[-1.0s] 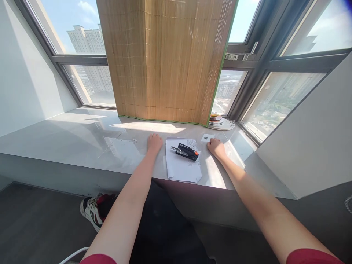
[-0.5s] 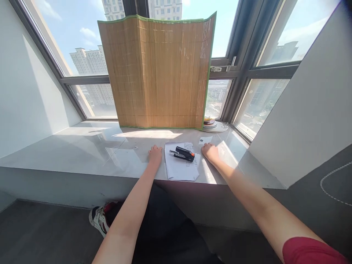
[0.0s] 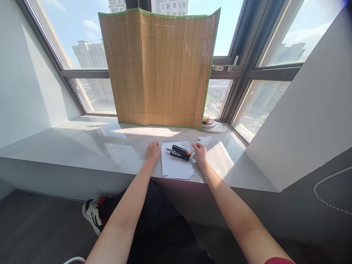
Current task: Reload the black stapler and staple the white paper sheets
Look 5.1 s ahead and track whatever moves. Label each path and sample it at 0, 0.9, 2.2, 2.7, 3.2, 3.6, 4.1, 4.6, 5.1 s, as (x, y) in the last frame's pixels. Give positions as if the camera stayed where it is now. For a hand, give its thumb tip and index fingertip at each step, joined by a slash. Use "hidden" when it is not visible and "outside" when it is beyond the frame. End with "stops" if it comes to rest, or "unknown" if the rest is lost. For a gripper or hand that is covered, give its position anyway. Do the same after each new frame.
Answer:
left hand: (158, 148)/(160, 146) (170, 156)/(167, 150) (169, 156)/(167, 153) stops

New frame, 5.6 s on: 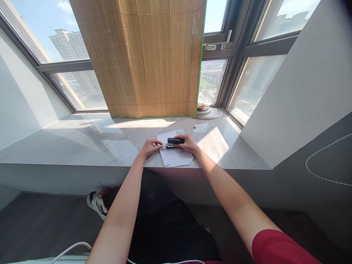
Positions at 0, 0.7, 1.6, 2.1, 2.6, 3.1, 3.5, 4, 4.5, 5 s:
black stapler: (175, 142) (174, 148) (198, 149) (193, 148) (192, 148) (191, 148) (191, 150) (198, 145) (174, 137) (189, 138)
white paper sheets: (175, 150) (175, 150) (172, 148) (176, 149) (176, 149) (176, 149) (176, 149) (175, 149) (173, 150) (192, 149)
left hand: (164, 146)/(163, 145) (169, 150)/(167, 146) (190, 157)/(188, 148) (193, 156)/(187, 144) (191, 155)/(186, 145) (191, 155)/(185, 145) (189, 154)/(185, 145) (184, 151)/(184, 145) (166, 147)/(166, 141) (162, 148)/(162, 143)
right hand: (174, 145)/(173, 140) (173, 150)/(171, 145) (199, 151)/(196, 144) (194, 150)/(188, 143) (195, 149)/(185, 145) (194, 150)/(185, 146) (193, 151)/(184, 148) (200, 146)/(199, 138) (175, 139)/(177, 138) (188, 141)/(191, 141)

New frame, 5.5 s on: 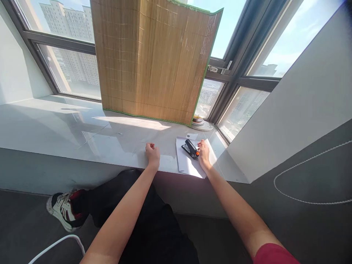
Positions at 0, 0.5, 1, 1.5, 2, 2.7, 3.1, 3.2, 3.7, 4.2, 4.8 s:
black stapler: (190, 149) (190, 149) (190, 149) (162, 146) (142, 144) (170, 147) stops
white paper sheets: (191, 157) (191, 157) (191, 157) (163, 155) (143, 153) (171, 156) stops
left hand: (156, 150)/(155, 146) (156, 151)/(155, 146) (158, 150)/(156, 147) (141, 146)/(138, 145) (130, 147)/(125, 147) (153, 148)/(158, 148) (160, 151)/(162, 148) (160, 151)/(162, 149) (165, 152)/(160, 148) (166, 153)/(160, 147) (146, 143)/(151, 143)
right hand: (200, 140)/(197, 145) (191, 140)/(191, 137) unknown

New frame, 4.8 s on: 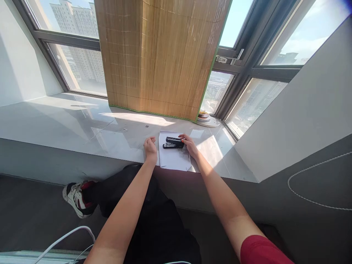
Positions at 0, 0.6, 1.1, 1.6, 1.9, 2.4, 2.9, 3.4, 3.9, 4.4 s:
black stapler: (174, 142) (173, 142) (172, 141) (178, 137) (175, 140) (173, 142) stops
left hand: (150, 139)/(154, 138) (150, 139)/(155, 139) (154, 140)/(157, 137) (156, 138)/(157, 136) (160, 134)/(159, 134) (174, 141)/(166, 138) (176, 143)/(169, 138) (174, 141)/(167, 138) (155, 131)/(155, 130) (143, 131)/(146, 125)
right hand: (183, 141)/(178, 138) (175, 145)/(175, 141) (181, 142)/(175, 140) (181, 139)/(181, 135) (176, 144)/(177, 140) (175, 144)/(174, 140) (175, 143)/(171, 144) (198, 136)/(195, 138) (198, 140)/(197, 139) unknown

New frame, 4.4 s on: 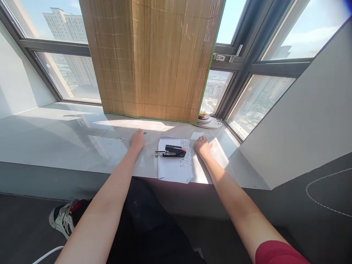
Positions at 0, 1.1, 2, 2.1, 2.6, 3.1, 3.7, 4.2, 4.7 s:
small strip of staples: (145, 133) (157, 146) (156, 150) (157, 148) (159, 153) (159, 152) (161, 154) (160, 154) hidden
left hand: (141, 138)/(144, 131) (159, 148)/(162, 146) (159, 149)/(161, 146) (159, 151)/(162, 148) (159, 155)/(162, 153) (160, 154)/(162, 152) (161, 154)/(162, 152) (161, 154)/(162, 154) (160, 156)/(161, 156)

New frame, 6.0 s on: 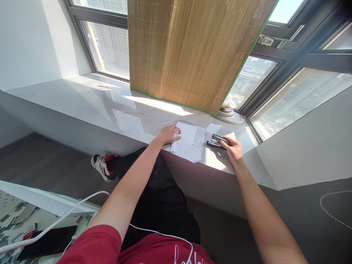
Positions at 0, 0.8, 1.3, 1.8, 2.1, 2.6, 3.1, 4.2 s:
black stapler: hidden (211, 144) (210, 143) (207, 143) (205, 143) (203, 144) (203, 143) (200, 142)
left hand: (180, 138)/(180, 134) (185, 140)/(187, 137) (188, 140)/(186, 132) (194, 149)/(196, 141) (195, 149)/(197, 141) (195, 150)/(197, 145) stops

